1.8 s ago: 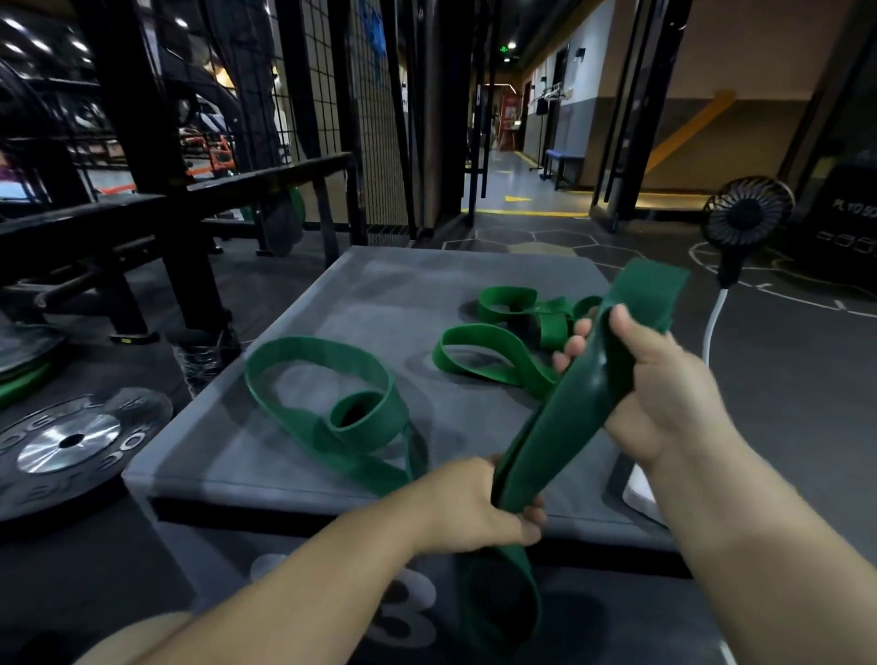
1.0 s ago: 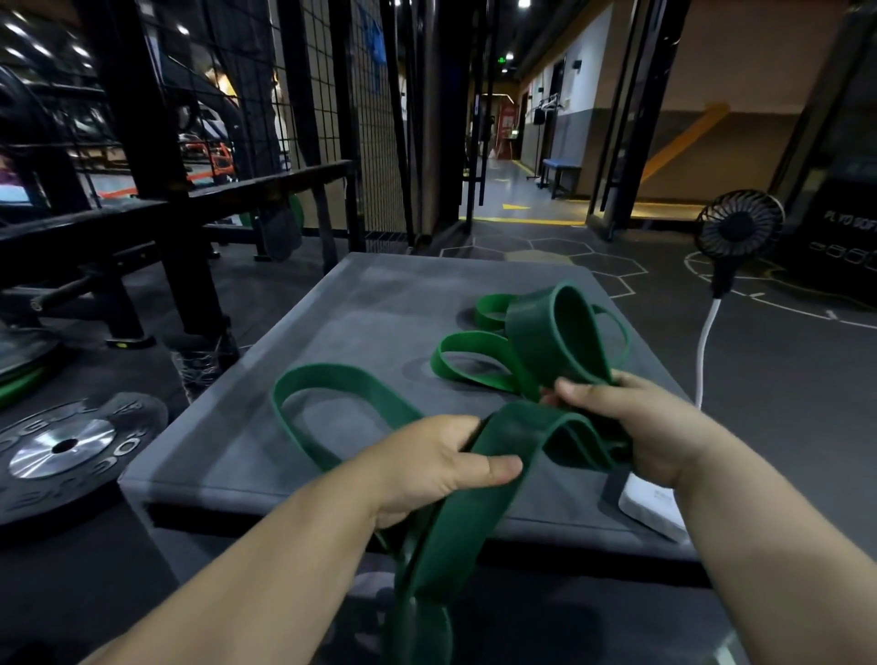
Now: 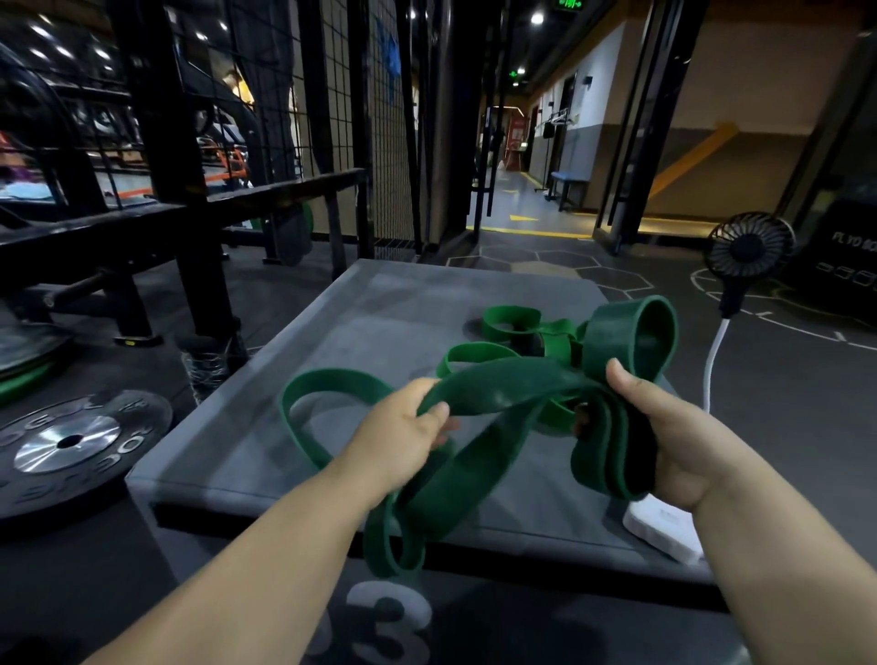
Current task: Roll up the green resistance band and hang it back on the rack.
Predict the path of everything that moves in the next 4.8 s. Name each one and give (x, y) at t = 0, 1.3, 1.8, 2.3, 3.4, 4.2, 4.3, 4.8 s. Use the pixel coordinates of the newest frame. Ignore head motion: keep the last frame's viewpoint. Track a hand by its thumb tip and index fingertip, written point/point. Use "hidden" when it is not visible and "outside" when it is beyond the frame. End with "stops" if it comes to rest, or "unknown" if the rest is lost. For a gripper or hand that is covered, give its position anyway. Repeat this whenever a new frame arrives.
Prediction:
wide dark green resistance band: (521, 398) (462, 458) (473, 438) (480, 457) (522, 438) (637, 465) (649, 464) (609, 452)
left hand: (444, 402)/(459, 387) (438, 361)/(461, 333) (470, 382)/(468, 339) (487, 397)/(490, 358) (548, 457)/(551, 422) (615, 528)/(607, 497) (618, 519)/(623, 497) (600, 496)/(543, 415)
right hand: (603, 372)/(573, 389) (532, 525)/(572, 504) (493, 436)/(556, 389) (514, 414)/(516, 416) (547, 357)/(506, 371) (767, 264)/(694, 288) (792, 260)/(714, 284) (725, 291)/(679, 306)

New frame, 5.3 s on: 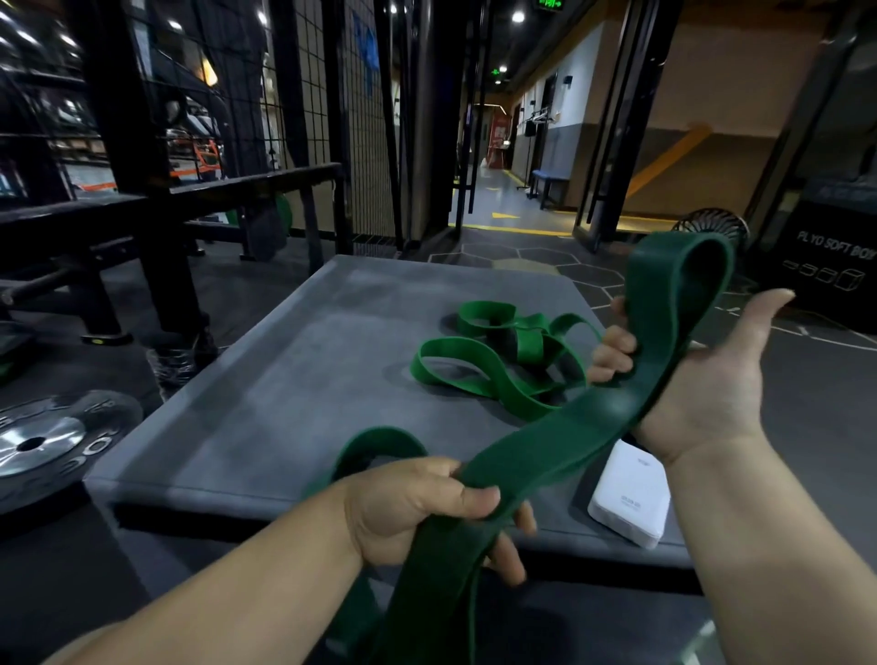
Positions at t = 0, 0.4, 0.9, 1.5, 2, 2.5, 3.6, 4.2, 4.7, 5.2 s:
wide dark green resistance band: (534, 455) (454, 415) (449, 421) (429, 442) (444, 396) (414, 393) (402, 415) (456, 444) (448, 417) (490, 409)
left hand: (512, 502)/(534, 524) (414, 437)/(400, 437) (444, 430)/(420, 441) (461, 397)/(460, 425) (440, 431)/(439, 424) (355, 371)/(328, 375) (320, 405)/(316, 399) (440, 456)/(425, 404) (396, 393)/(389, 388) (478, 399)/(456, 425)
right hand: (780, 287)/(619, 307) (627, 326)/(547, 349) (487, 439)/(526, 429) (493, 417)/(487, 391) (624, 363)/(619, 335) (497, 447)/(513, 425) (484, 476)/(513, 451) (469, 480)/(483, 447) (507, 445)/(528, 461) (495, 418)/(515, 429)

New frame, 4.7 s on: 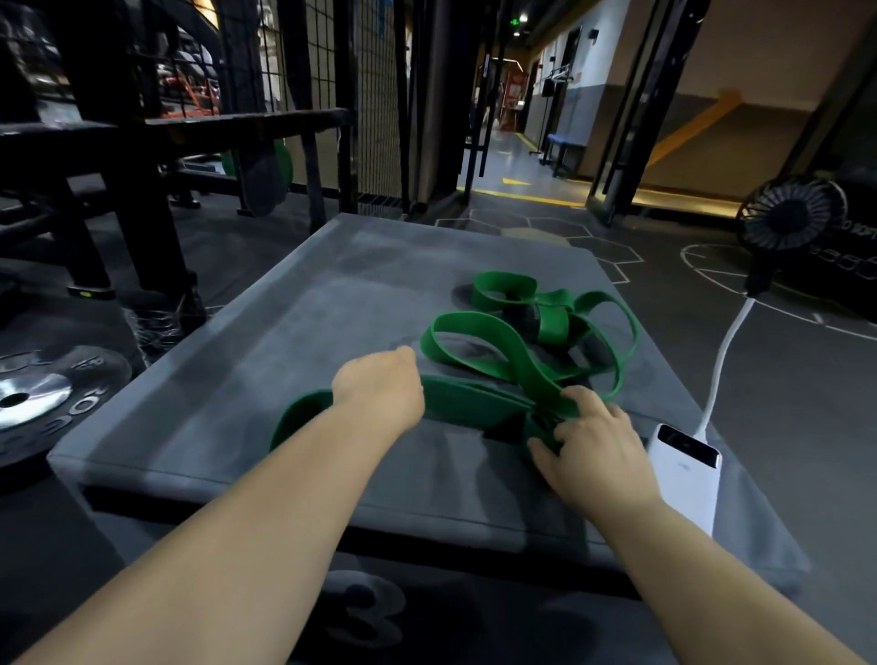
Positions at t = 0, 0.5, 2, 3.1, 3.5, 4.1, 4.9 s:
wide dark green resistance band: (466, 404) (516, 400) (506, 424) (519, 436) (529, 417) (540, 445) (539, 391)
left hand: (408, 375)/(400, 370) (506, 390)/(475, 416) (526, 478)/(492, 401) (543, 478)/(490, 418) (557, 453)/(530, 385) (553, 405)/(548, 351) (581, 425)/(533, 353)
right hand: (531, 440)/(552, 458) (520, 410)/(542, 424) (491, 421)/(512, 420) (529, 429)/(528, 432) (549, 351)/(523, 370) (534, 368)/(523, 375) (594, 326)/(533, 344)

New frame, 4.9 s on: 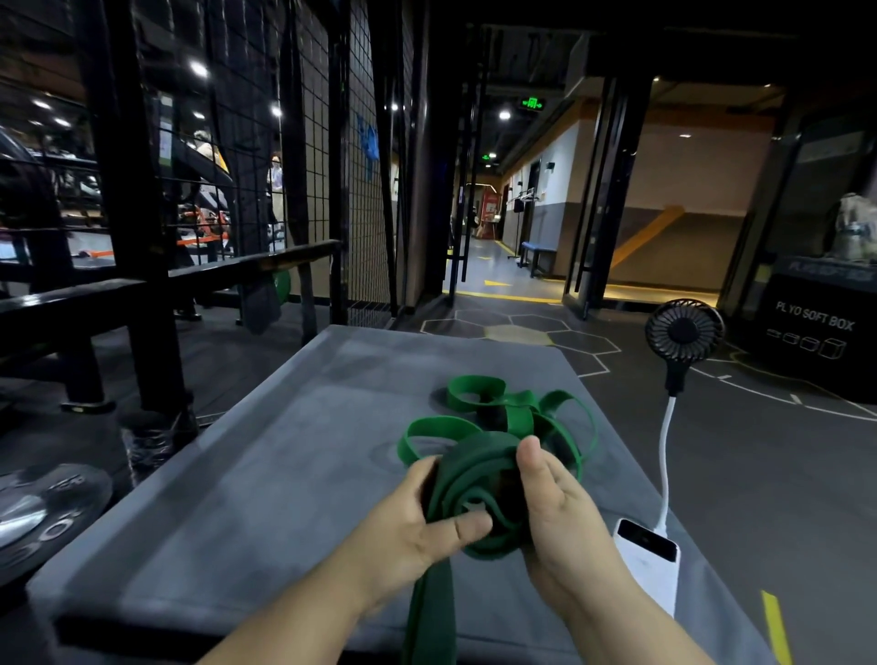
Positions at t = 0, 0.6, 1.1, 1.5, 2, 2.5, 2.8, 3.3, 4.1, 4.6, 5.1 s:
wide dark green resistance band: (480, 494) (488, 514) (487, 484) (504, 477) (494, 487) (518, 469) (491, 467) (505, 478) (496, 475) (496, 493) (490, 476)
left hand: (506, 523)/(476, 459) (502, 539)/(449, 468) (491, 490)/(476, 436) (522, 535)/(470, 443) (484, 491)/(473, 444) (523, 516)/(490, 439) (483, 479)/(476, 426) (524, 520)/(484, 437) (507, 493)/(478, 436) (509, 509)/(468, 436) (496, 488)/(482, 432)
right hand: (516, 435)/(479, 450) (470, 485)/(480, 482) (511, 429)/(502, 422) (509, 438)/(516, 429) (508, 469)/(508, 417) (575, 427)/(508, 409) (540, 440)/(505, 410) (519, 474)/(518, 417) (531, 430)/(498, 426) (501, 479)/(489, 431) (515, 473)/(505, 396)

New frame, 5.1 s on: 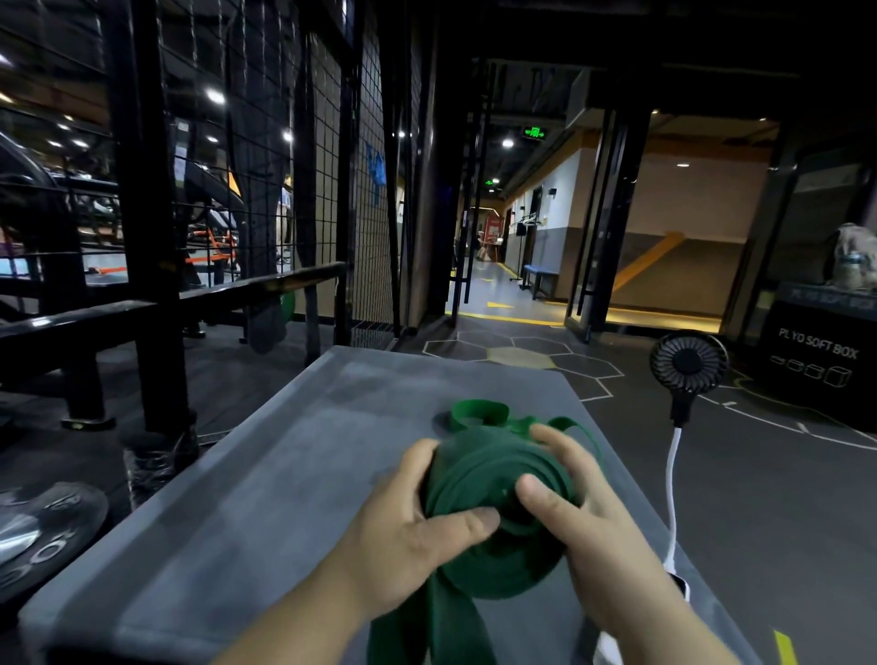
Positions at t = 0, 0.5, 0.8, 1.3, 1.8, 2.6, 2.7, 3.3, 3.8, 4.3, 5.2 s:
wide dark green resistance band: (496, 510) (522, 495) (489, 528) (506, 554) (508, 562) (552, 529) (553, 534) (554, 534) (525, 541) (524, 533) (482, 488)
left hand: (502, 523)/(488, 464) (519, 559)/(488, 456) (482, 542)/(479, 476) (502, 572)/(482, 496) (509, 595)/(488, 507) (409, 473)/(411, 493) (402, 463)/(405, 478) (432, 486)/(433, 471) (500, 522)/(483, 488) (491, 512)/(478, 470) (475, 493)/(446, 465)
right hand: (523, 509)/(511, 426) (536, 473)/(522, 438) (509, 524)/(498, 461) (488, 578)/(488, 494) (485, 595)/(481, 516) (601, 510)/(565, 454) (597, 518)/(564, 464) (596, 530)/(564, 461) (552, 493)/(520, 468) (554, 463)/(524, 462) (511, 496)/(503, 458)

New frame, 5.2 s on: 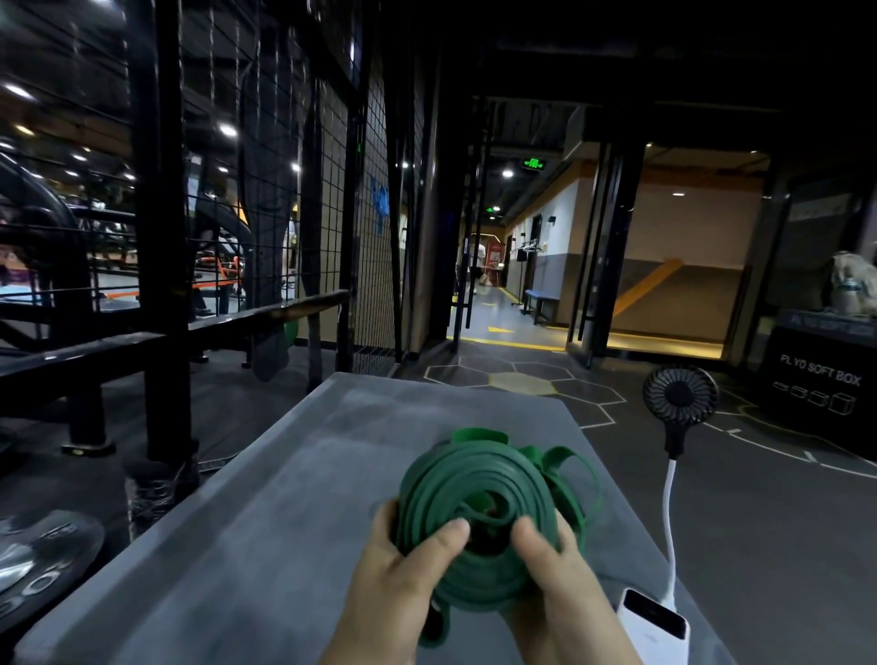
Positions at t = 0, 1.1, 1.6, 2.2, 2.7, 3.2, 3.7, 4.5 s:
wide dark green resistance band: (477, 521) (291, 456) outside outside outside outside outside outside
right hand: (503, 530)/(499, 490) (298, 460)/(351, 440) outside/(9, 352) outside outside outside outside outside

